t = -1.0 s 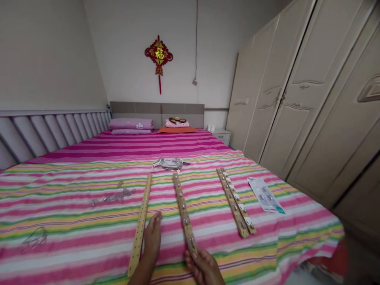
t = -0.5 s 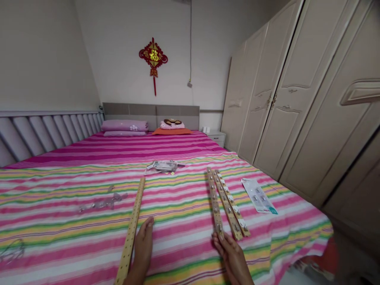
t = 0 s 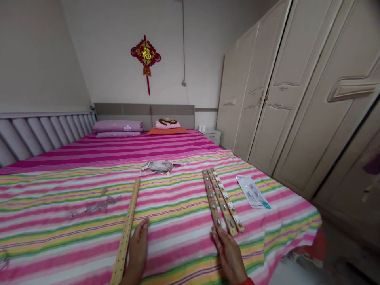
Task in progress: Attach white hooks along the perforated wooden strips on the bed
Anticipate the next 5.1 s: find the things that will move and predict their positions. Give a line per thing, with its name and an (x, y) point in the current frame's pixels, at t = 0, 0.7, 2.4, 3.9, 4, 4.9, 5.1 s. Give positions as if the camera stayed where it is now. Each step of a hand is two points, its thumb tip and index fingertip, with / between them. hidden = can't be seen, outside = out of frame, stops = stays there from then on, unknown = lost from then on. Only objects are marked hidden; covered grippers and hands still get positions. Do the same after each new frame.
light perforated wooden strip: (129, 221) (129, 221) (145, 228) (157, 224) stops
clear adhesive hook: hidden hidden hidden hidden hidden (122, 235) (131, 234)
clear adhesive hook: hidden hidden hidden hidden hidden (127, 231) (135, 230)
left hand: (147, 223)/(150, 219) (147, 223)/(149, 219) (147, 234)/(148, 230) (102, 214)/(101, 220) (100, 216)/(98, 223) (119, 236)/(115, 238) (127, 235)/(126, 232)

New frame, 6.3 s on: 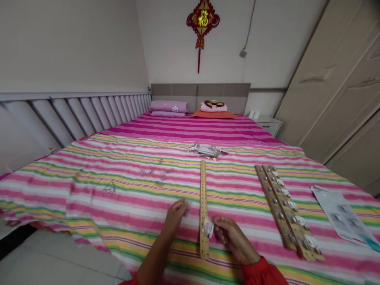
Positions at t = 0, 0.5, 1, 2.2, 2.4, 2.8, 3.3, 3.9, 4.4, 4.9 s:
clear adhesive hook: (208, 228) (206, 235) (205, 238) stops
clear adhesive hook: (186, 207) (187, 203) (188, 210) (181, 219) (181, 219) (180, 220) (184, 213) (212, 213) (227, 223) (218, 219)
left hand: (188, 202)/(186, 210) (191, 204)/(184, 208) (192, 207)/(190, 207) (203, 221)/(196, 234) (200, 226)/(200, 238) (184, 224)/(177, 208) (185, 219)/(185, 204) (207, 217)/(212, 201) (227, 236)/(220, 201) (222, 234)/(211, 197)
right hand: (214, 219)/(218, 226) (210, 227)/(213, 233) (208, 225)/(212, 231) (205, 226)/(212, 226) (206, 225)/(212, 227) (208, 222)/(212, 229) (212, 221)/(211, 222) (231, 209)/(222, 217) (231, 212)/(222, 215) (224, 213)/(222, 216)

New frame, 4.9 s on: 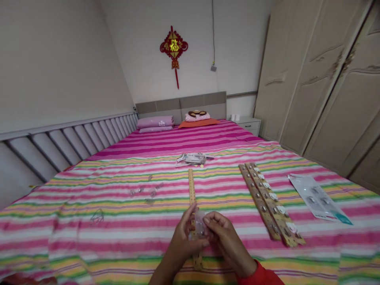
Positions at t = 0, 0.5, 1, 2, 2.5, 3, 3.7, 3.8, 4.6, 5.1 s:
clear adhesive hook: (150, 201) (150, 201) (150, 201) (150, 201) (150, 201) (148, 201) (183, 209) (186, 209) (194, 211) (193, 207)
left hand: (205, 239)/(196, 205) (194, 219)/(192, 216) (193, 223)/(192, 219) (194, 224)/(195, 219) (145, 201)/(146, 198) (144, 203)/(147, 202) (182, 212)/(181, 214) (185, 214)/(184, 214) (192, 208)/(191, 208) (190, 207)/(190, 207)
right hand: (205, 217)/(206, 222) (197, 217)/(200, 222) (197, 219)/(200, 224) (195, 220)/(200, 223) unknown

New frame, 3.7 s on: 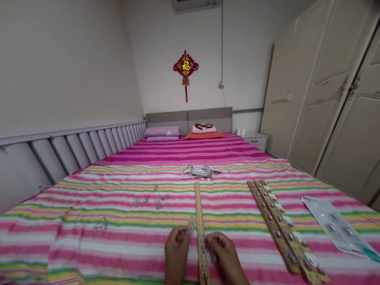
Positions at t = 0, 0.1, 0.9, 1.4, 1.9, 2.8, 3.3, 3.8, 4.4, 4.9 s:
clear adhesive hook: (191, 225) (195, 226) (203, 228) (200, 224) (200, 225) stops
clear adhesive hook: (159, 205) (159, 205) (159, 205) (159, 205) (159, 205) (159, 205) (159, 205) (158, 205) (172, 210) (194, 225)
left hand: (191, 229)/(189, 230) (193, 230)/(192, 230) (200, 225)/(199, 225) (197, 223)/(197, 223) (197, 224)/(197, 225) (198, 226)/(199, 221) (198, 227)/(198, 221) (158, 203)/(154, 201) (169, 215)/(171, 212) (190, 225)/(187, 225)
right hand: (207, 235)/(208, 241) (204, 235)/(205, 240) (207, 225)/(209, 231) (202, 221)/(204, 226) (202, 222)/(204, 226) (202, 222)/(204, 223) (203, 223)/(202, 220) (206, 223)/(205, 225) (207, 221)/(206, 224) (210, 220)/(209, 227)

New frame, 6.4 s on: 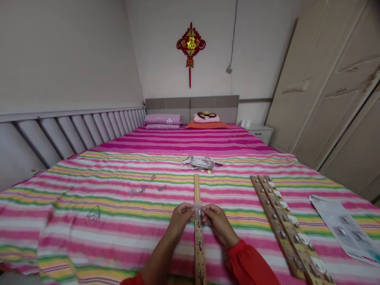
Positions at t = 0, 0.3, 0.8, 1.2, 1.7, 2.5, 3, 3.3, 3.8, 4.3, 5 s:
clear adhesive hook: (162, 188) (162, 188) (162, 188) (162, 188) (162, 188) (162, 188) (187, 188) (203, 195) (206, 198) (200, 192) (198, 194)
left hand: (197, 207)/(195, 209) (197, 202)/(194, 204) (196, 204)/(194, 205) (196, 204)/(193, 205) (197, 206)/(193, 205) (160, 188)/(161, 190) (188, 188)/(185, 190) (205, 194)/(201, 196) (205, 192)/(202, 196) (198, 189)/(197, 191) (196, 192)/(194, 194)
right hand: (202, 206)/(204, 213) (201, 201)/(204, 207) (200, 202)/(204, 208) (200, 202)/(204, 209) (199, 203)/(202, 205) (205, 200)/(204, 206) (205, 201)/(204, 203) (207, 200)/(206, 199) (212, 198)/(210, 202) (204, 188)/(205, 194) (200, 188)/(202, 195)

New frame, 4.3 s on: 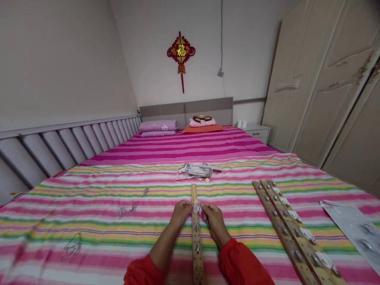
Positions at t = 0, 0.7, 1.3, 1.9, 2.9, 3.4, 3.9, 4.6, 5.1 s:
clear adhesive hook: (132, 208) (132, 208) (132, 208) (132, 208) (132, 208) (134, 208) (157, 207) (197, 204) (197, 204)
left hand: (195, 204)/(193, 206) (193, 207)/(191, 209) (193, 210)/(189, 209) (193, 212)/(194, 205) (172, 206)/(172, 202) (136, 206)/(134, 207) unknown

